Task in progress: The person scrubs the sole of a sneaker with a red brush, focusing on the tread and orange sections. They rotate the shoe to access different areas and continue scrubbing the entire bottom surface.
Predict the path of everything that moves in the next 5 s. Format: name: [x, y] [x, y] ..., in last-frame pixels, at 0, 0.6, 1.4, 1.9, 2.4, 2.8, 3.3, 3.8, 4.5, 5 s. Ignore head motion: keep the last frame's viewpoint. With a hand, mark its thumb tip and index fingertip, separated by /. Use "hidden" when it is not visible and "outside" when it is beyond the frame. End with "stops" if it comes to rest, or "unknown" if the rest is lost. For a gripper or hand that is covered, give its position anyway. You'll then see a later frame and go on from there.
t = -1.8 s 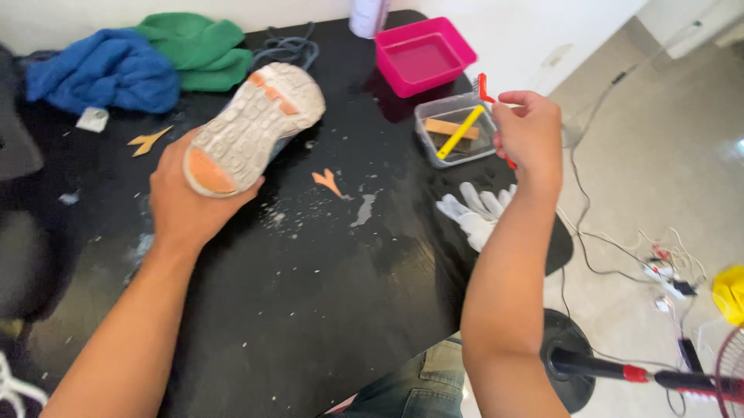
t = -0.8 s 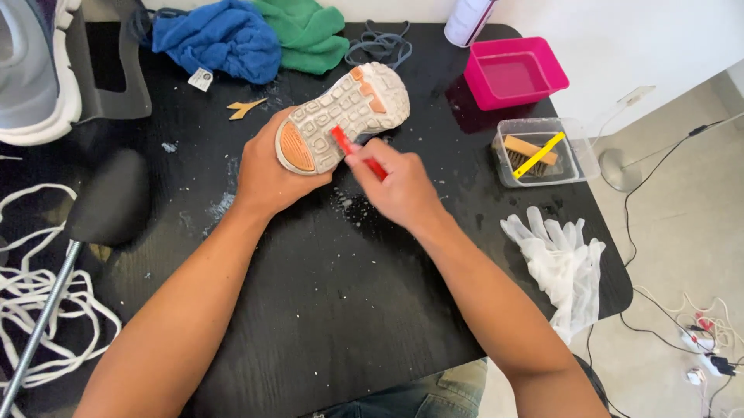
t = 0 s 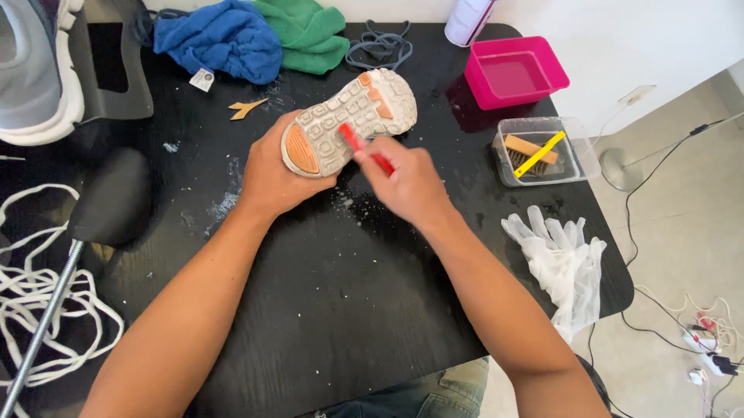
blue sneaker with white and orange sole: [349, 122] [349, 122] [349, 121] [346, 118] [347, 122] [347, 119] [359, 125] [366, 127] [362, 122] [362, 120]
red brush: [369, 152] [365, 153] [357, 163] [370, 148] [396, 127] [343, 168] [358, 152] [364, 158] stops
left hand: [344, 173]/[313, 115] [342, 172]/[311, 116] [341, 171]/[310, 115] [339, 166]/[311, 109] [338, 168]/[311, 109] [339, 168]/[306, 107] [355, 178]/[322, 116] [362, 178]/[326, 116] [359, 177]/[327, 119] [365, 170]/[325, 119]
right hand: [359, 157]/[363, 161] [356, 160]/[360, 165] [356, 173]/[356, 177] [365, 153]/[363, 153] [399, 141]/[392, 149] [351, 169]/[363, 204] [362, 156]/[366, 186] [364, 161]/[375, 192] [365, 166]/[374, 193] [366, 168]/[380, 192]

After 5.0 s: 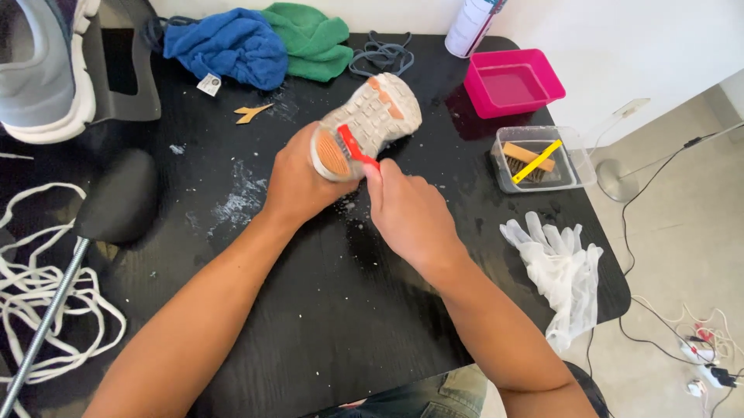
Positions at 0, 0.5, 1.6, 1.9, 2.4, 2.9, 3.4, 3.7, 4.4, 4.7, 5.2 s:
blue sneaker with white and orange sole: [365, 124] [362, 121] [347, 116] [365, 131] [369, 131] [369, 133] [371, 127] [370, 128] [367, 124] stops
red brush: [371, 163] [377, 179] [364, 163] [364, 153] [375, 150] [386, 146] [377, 161] [375, 161] [368, 165] [379, 139] [371, 158]
left hand: [367, 173]/[330, 122] [365, 170]/[324, 122] [343, 163]/[311, 107] [349, 185]/[334, 120] [354, 176]/[335, 116] [342, 182]/[332, 117] [330, 170]/[334, 112] [326, 172]/[333, 114] [326, 172]/[328, 116] stops
right hand: [370, 170]/[382, 194] [379, 186]/[391, 209] [389, 181]/[369, 154] [373, 175]/[365, 171] [379, 168]/[372, 162] [405, 152]/[392, 162] [377, 156]/[379, 186] [369, 152]/[378, 195] [355, 160]/[383, 193] [373, 136]/[393, 177] [360, 152]/[384, 190]

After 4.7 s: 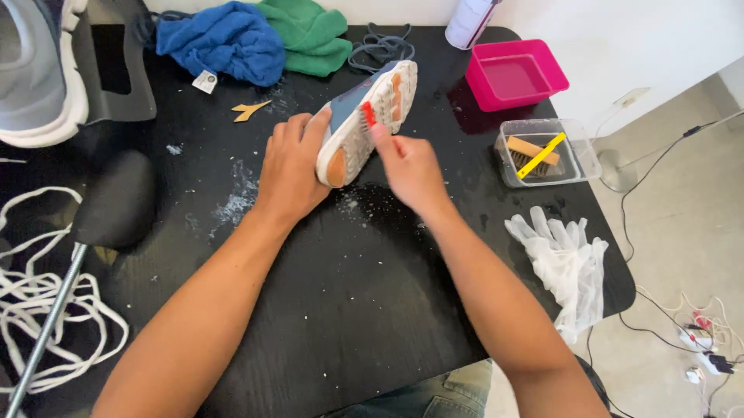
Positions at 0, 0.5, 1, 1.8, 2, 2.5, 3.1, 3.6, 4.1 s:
red brush: [380, 135] [373, 155] [377, 156] [403, 121] [392, 134] [395, 131] [391, 141] [426, 115] [417, 117]
left hand: [332, 165]/[326, 111] [331, 166]/[324, 114] [327, 173]/[323, 115] [339, 177]/[326, 115] stops
right hand: [374, 132]/[395, 174] [361, 149]/[386, 188] [366, 154]/[391, 189] [396, 120]/[407, 157] [383, 133]/[399, 170] [386, 130]/[400, 170] [379, 137]/[405, 171] [417, 113]/[423, 151] [408, 114]/[419, 156]

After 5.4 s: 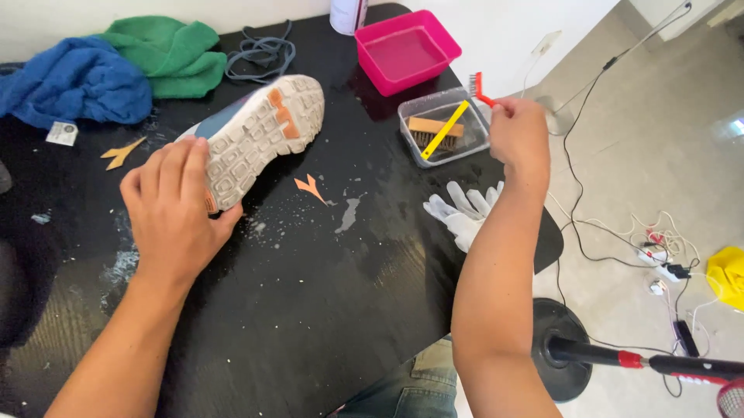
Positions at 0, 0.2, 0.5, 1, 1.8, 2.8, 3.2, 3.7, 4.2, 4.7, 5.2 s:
blue sneaker with white and orange sole: [250, 137] [243, 131] [242, 135] [242, 134] [251, 140] [255, 141] [256, 142] [240, 151] [212, 204] [216, 160] [168, 148]
red brush: [493, 103] [461, 88] [424, 53] [384, 50] [300, 127] [310, 152] [301, 133] [336, 120] [300, 163] [293, 186] [279, 183]
left hand: [232, 203]/[200, 144] [213, 199]/[186, 140] [204, 200]/[188, 154] [215, 201]/[194, 147] [226, 207]/[205, 146] [227, 206]/[203, 144] [227, 209]/[205, 146] [209, 204]/[188, 136] [129, 198]/[93, 93] [211, 189]/[223, 155] [175, 165]/[212, 142]
right hand: [503, 108]/[484, 110] [470, 90]/[458, 96] [430, 54]/[424, 62] [393, 50]/[382, 52] [290, 123]/[301, 147] [303, 151]/[324, 179] [287, 135]/[315, 172] [322, 121]/[335, 138] [289, 231]/[313, 184] [267, 195]/[292, 191] [282, 186]/[265, 167]

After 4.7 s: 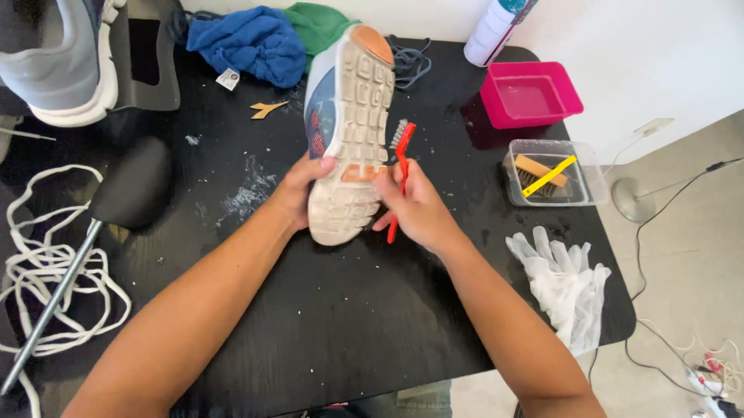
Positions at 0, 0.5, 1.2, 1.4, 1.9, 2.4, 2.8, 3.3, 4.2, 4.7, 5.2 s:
blue sneaker with white and orange sole: [350, 134] [317, 111] [335, 131] [310, 116] [317, 123] [320, 120] [320, 116] [319, 117] [335, 123] stops
red brush: [402, 176] [394, 170] [390, 161] [378, 174] [383, 164] [387, 167] [383, 166] [384, 163] [391, 160] stops
left hand: [343, 156]/[355, 131] [321, 126]/[348, 117] [339, 134]/[365, 135] [310, 114]/[343, 112] [309, 115]/[346, 117] [312, 114]/[349, 111] [320, 120]/[357, 120] [319, 119]/[351, 115] [332, 126]/[364, 125] [327, 123]/[363, 120] [335, 134]/[368, 130]
right hand: [378, 177]/[397, 181] [397, 173]/[387, 152] [390, 165]/[381, 154] [378, 181]/[367, 167] [381, 169]/[372, 151] [384, 174]/[373, 161] [381, 174]/[372, 164] [383, 172]/[372, 161] [391, 169]/[379, 160] [393, 165]/[384, 150] [395, 163]/[382, 151]

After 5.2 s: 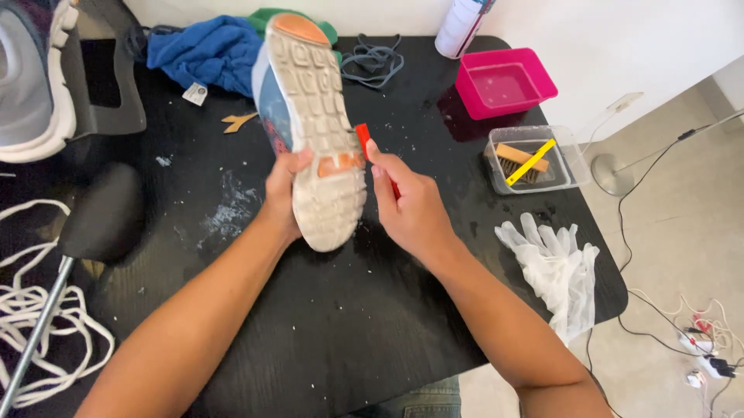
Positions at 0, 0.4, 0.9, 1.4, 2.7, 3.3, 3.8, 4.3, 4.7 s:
blue sneaker with white and orange sole: [310, 130] [307, 128] [310, 126] [314, 164] [319, 171] stops
red brush: [378, 163] [377, 170] [373, 177] [356, 208] [335, 206] [349, 209] [355, 212] [339, 201] [340, 200]
left hand: [316, 146]/[349, 138] [312, 140]/[345, 139] [311, 135]/[345, 139] [309, 148]/[339, 174] [324, 158]/[341, 177] [323, 160]/[336, 181] [315, 159]/[329, 171] [316, 153]/[326, 176] [322, 155]/[335, 179]
right hand: [379, 170]/[365, 158] [378, 180]/[365, 170] [372, 188]/[358, 172] [358, 214]/[343, 206] [334, 212]/[321, 212] [348, 214]/[334, 214] [353, 215]/[340, 217] [341, 208]/[327, 207] [340, 206]/[329, 208]

